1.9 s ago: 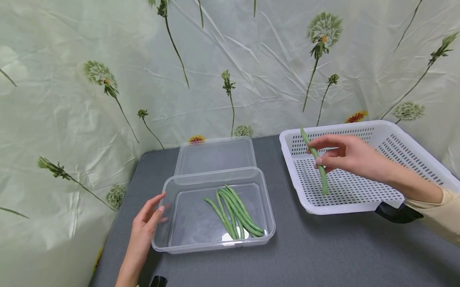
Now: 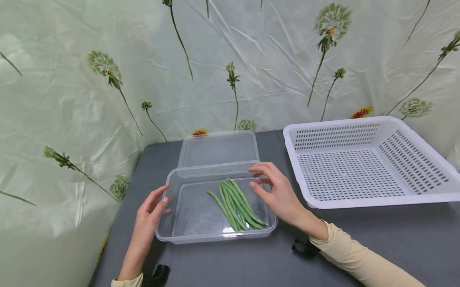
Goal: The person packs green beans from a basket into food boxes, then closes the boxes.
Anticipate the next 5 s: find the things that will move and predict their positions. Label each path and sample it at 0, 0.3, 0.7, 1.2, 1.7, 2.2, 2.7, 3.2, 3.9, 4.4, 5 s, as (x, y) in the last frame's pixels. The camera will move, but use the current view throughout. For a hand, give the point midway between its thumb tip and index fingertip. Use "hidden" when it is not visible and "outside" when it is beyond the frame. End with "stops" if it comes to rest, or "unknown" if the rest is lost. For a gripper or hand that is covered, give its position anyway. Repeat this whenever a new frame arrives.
clear plastic lid: (218, 154) (218, 154) (218, 154) (218, 154) (217, 154) (218, 143) (217, 134) (213, 129) (212, 134) (213, 150) (208, 154)
left hand: (163, 190) (155, 184) (158, 170) (166, 164) (172, 167) (172, 159) (167, 149) (160, 146) (152, 155) (155, 169) (147, 171)
right hand: (247, 179) (253, 169) (261, 153) (263, 148) (260, 152) (262, 149) (263, 145) (263, 143) (268, 140) (264, 151) (267, 157)

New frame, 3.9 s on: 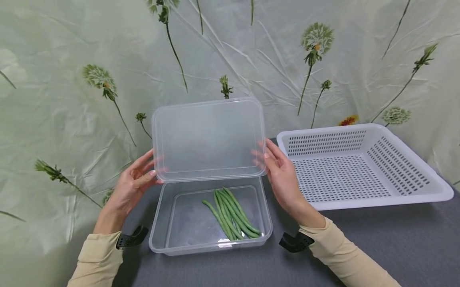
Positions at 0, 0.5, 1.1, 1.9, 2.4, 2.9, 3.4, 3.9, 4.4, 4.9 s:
clear plastic lid: (209, 140) (210, 155) (205, 158) (209, 183) (210, 198) (211, 206) stops
left hand: (151, 161) (153, 175) (145, 177) (144, 183) (155, 198) (155, 205) (165, 192) (183, 188) (188, 199) (191, 209)
right hand: (262, 146) (258, 156) (261, 161) (264, 173) (259, 191) (261, 201) (246, 191) (223, 181) unknown

